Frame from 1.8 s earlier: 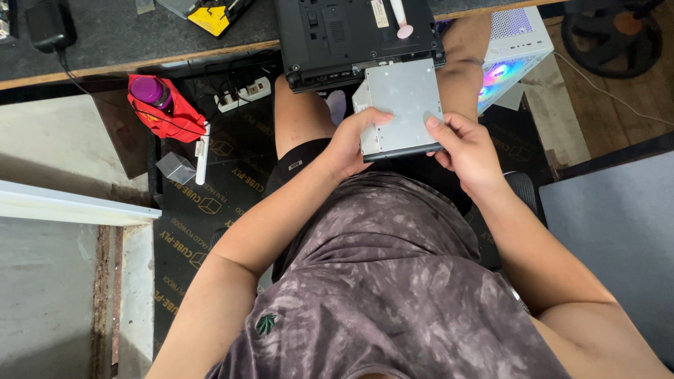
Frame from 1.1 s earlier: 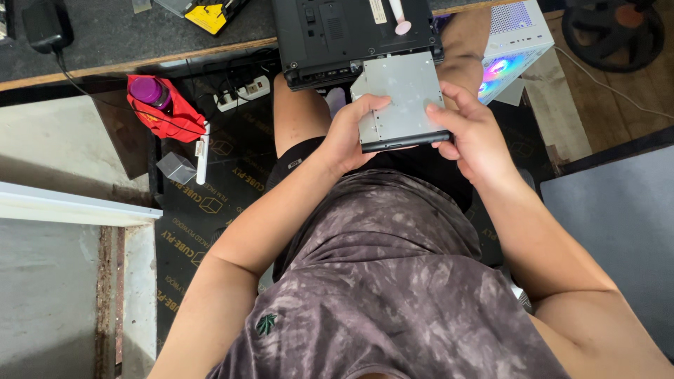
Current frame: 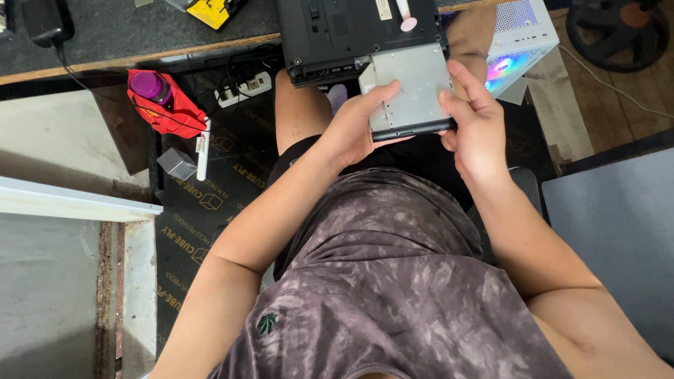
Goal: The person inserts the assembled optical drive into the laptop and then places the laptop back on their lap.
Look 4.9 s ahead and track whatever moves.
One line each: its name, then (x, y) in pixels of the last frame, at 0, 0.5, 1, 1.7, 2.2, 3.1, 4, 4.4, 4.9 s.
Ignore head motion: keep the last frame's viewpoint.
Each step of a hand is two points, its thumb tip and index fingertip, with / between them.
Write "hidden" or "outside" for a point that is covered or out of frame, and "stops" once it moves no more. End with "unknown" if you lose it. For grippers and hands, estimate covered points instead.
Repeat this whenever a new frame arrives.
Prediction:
silver optical drive with black bezel: (409, 91) (403, 83) (407, 80) (398, 85) (395, 81) (393, 69) (388, 72) (388, 65) (388, 64)
black laptop: (359, 28) (359, 28) (358, 14) (356, 20) (355, 21) (350, 17) stops
left hand: (396, 86)/(410, 91) (398, 108)/(359, 96) (403, 141)/(379, 40) (394, 134)/(372, 43) (386, 124)/(369, 42) (376, 107)/(366, 43) (385, 106)/(355, 31) (375, 91)/(356, 31) (373, 85)/(356, 31)
right hand: (443, 92)/(448, 63) (439, 79)/(442, 52) (440, 75)/(445, 49) (438, 76)/(439, 52) (434, 69)/(440, 45) (407, 89)/(434, 30) (399, 99)/(423, 30) (396, 86)/(419, 33) (396, 82)/(422, 33)

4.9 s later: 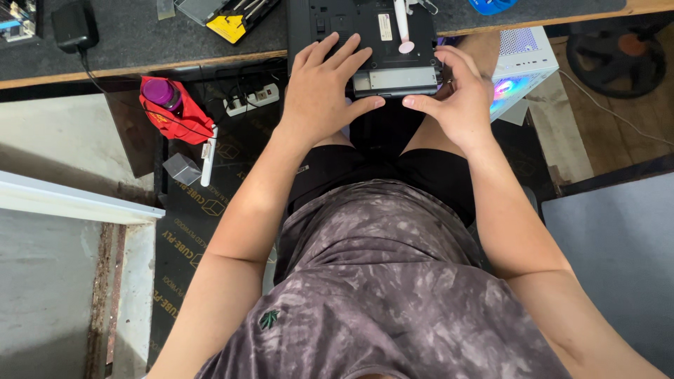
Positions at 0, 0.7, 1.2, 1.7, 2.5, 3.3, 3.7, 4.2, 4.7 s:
left hand: (382, 100)/(368, 50) (379, 92)/(368, 51) (375, 87)/(369, 51) (375, 85)/(369, 51) (372, 81)/(368, 51) stops
right hand: (404, 99)/(431, 54) (403, 90)/(429, 59) (404, 87)/(429, 61) (404, 85)/(431, 59) (405, 82)/(431, 59) stops

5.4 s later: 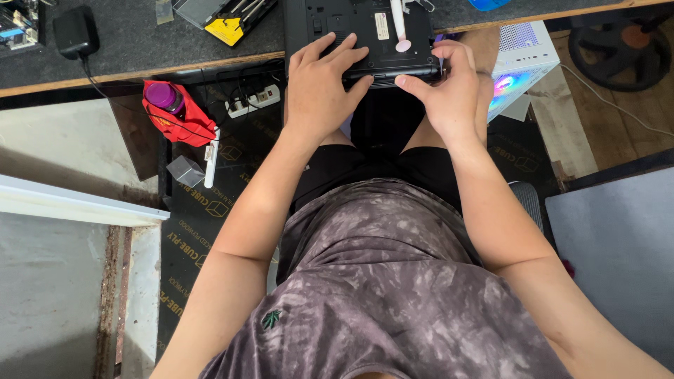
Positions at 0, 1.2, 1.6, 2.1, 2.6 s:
left hand: (369, 76)/(364, 50) (364, 102)/(361, 58) (277, 257)/(246, 221) (279, 270)/(255, 239) (274, 256)/(260, 214)
right hand: (401, 78)/(431, 57) (434, 87)/(452, 66) (515, 194)/(514, 169) (500, 243)/(512, 215) (486, 240)/(496, 209)

